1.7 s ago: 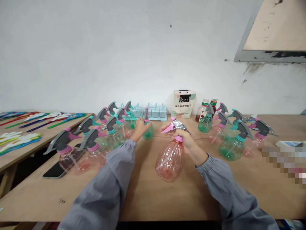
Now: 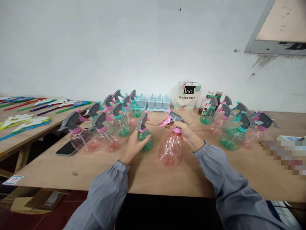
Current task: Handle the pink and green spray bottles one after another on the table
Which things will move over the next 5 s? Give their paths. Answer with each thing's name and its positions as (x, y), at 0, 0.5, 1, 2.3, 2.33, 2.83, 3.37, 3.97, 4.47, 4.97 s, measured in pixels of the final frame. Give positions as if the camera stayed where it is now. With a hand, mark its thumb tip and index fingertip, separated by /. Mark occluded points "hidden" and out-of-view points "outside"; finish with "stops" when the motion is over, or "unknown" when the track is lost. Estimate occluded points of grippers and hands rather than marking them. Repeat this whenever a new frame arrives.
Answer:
pink spray bottle: (172, 145) (173, 140) (176, 134) (196, 113) stops
green spray bottle with pink collar: (145, 137) (145, 137) (145, 137) (145, 137) (145, 137) (149, 138) (161, 138) (166, 140) (165, 143) (165, 143)
pink spray bottle: (107, 137) (107, 137) (107, 137) (107, 137) (107, 137) (107, 137) (107, 137) (107, 137) (137, 136) (138, 135)
left hand: (150, 135)/(145, 128) (149, 135)/(145, 129) (149, 135)/(145, 129) (149, 135)/(145, 130) (149, 135)/(145, 130) (150, 138)/(149, 127) (166, 146)/(158, 133) (110, 129)/(95, 124) (140, 131)/(138, 130) (141, 132)/(139, 130)
right hand: (170, 126)/(169, 125) (171, 124)/(166, 119) (174, 117)/(171, 114) (190, 115)/(200, 111) (190, 115)/(200, 111) (177, 122)/(183, 114) (151, 130)/(151, 123) (162, 123)/(157, 115) (165, 124)/(158, 119) (167, 125)/(164, 121)

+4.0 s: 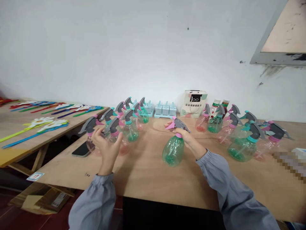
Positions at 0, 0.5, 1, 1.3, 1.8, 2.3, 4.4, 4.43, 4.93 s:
green spray bottle with pink collar: (174, 146) (175, 149) (174, 149) (173, 149) (172, 149) (172, 149) (209, 131) stops
pink spray bottle: (119, 140) (146, 141) (147, 141) (147, 141) (146, 141) (146, 141) (153, 144) (155, 144) (167, 150)
left hand: (122, 133)/(109, 128) (149, 136)/(146, 135) (150, 138)/(147, 135) (150, 138)/(148, 136) (149, 138)/(147, 135) (149, 138)/(147, 135) (153, 142)/(155, 136) (154, 143)/(156, 137) (169, 160)/(164, 145)
right hand: (171, 130)/(166, 122) (174, 131)/(167, 126) (176, 132)/(173, 128) (175, 131)/(172, 126) (174, 131)/(170, 125) (174, 131)/(171, 128) (198, 137)/(205, 127) (193, 138)/(199, 128) (162, 132)/(163, 124)

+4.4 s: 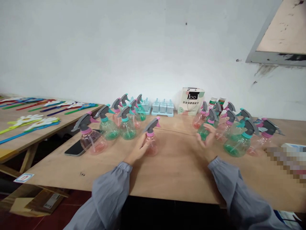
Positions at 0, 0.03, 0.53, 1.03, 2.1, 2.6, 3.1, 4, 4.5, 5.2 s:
pink spray bottle: (151, 141) (153, 142) (166, 147) (170, 150) (172, 149) (171, 148) (173, 149) (183, 142) (219, 141) (218, 141)
green spray bottle with teal collar: (127, 127) (127, 127) (127, 127) (130, 128) (148, 139) (148, 139) (148, 139) (148, 139) (149, 139) (154, 139)
left hand: (151, 139)/(152, 134) (152, 140)/(154, 134) (167, 157)/(162, 142) (138, 126)/(130, 120) (152, 138)/(147, 132) (152, 138)/(147, 132) (152, 138)/(148, 132) (153, 138)/(148, 132) (152, 138)/(148, 133) (155, 139)/(152, 131)
right hand: (196, 134)/(202, 124) (191, 135)/(197, 125) (160, 130)/(161, 121) (165, 132)/(160, 124) (172, 132)/(168, 128) (173, 131)/(168, 125) (173, 130)/(169, 127) (185, 125)/(183, 121) (221, 124)/(223, 125) (181, 138)/(186, 124)

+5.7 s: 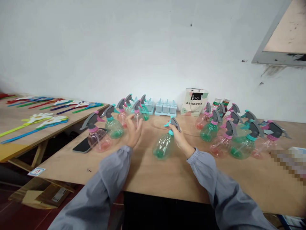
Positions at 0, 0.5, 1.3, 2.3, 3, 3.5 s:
green spray bottle with teal collar: (164, 144) (165, 148) (167, 153) (166, 150) (172, 140) (181, 130)
pink spray bottle: (138, 116) (142, 121) (147, 133) stops
left hand: (143, 121)/(137, 116) (147, 122)/(141, 120) (150, 130)/(147, 128) stops
right hand: (168, 124)/(168, 122) (165, 121)/(166, 122) (168, 130)/(168, 128) (171, 129)/(168, 126) (170, 124)/(167, 120) (181, 116)/(182, 117)

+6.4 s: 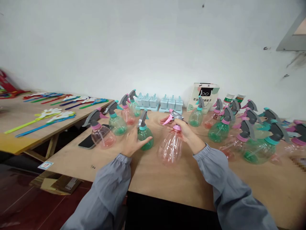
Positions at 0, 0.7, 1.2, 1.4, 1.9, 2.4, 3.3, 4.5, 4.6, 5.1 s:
pink spray bottle: (171, 143) (164, 146) (161, 148) (159, 147) (160, 146) (188, 138) (201, 128) stops
green spray bottle with teal collar: hidden (145, 135) (145, 136) (145, 135) (145, 135) (145, 135) (146, 135) (168, 153) stops
pink spray bottle: (101, 133) (101, 133) (101, 133) (101, 133) (101, 133) (101, 133) (101, 133) (113, 135) (138, 135) (148, 130)
right hand: (171, 124)/(166, 122) (172, 124)/(172, 123) (168, 126)/(168, 126) (166, 125)/(165, 123) (168, 125)/(168, 126) (188, 118)/(187, 119) (198, 120)/(214, 115) (166, 132)/(160, 127) (168, 132)/(161, 128) (170, 132)/(167, 129)

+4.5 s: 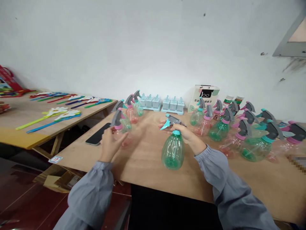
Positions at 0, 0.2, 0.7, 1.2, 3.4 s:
green spray bottle with teal collar: (173, 148) (174, 148) (175, 149) (174, 149) (209, 131)
pink spray bottle: (120, 132) (143, 133) (152, 128) (153, 129) (159, 130)
left hand: (127, 132)/(119, 129) (147, 133)/(140, 127) (156, 129)/(151, 122) (156, 129)/(151, 122) (160, 133)/(157, 124)
right hand: (171, 129)/(165, 124) (172, 129)/(166, 125) (175, 129)/(171, 126) (174, 129)/(170, 126) (191, 132)/(199, 123)

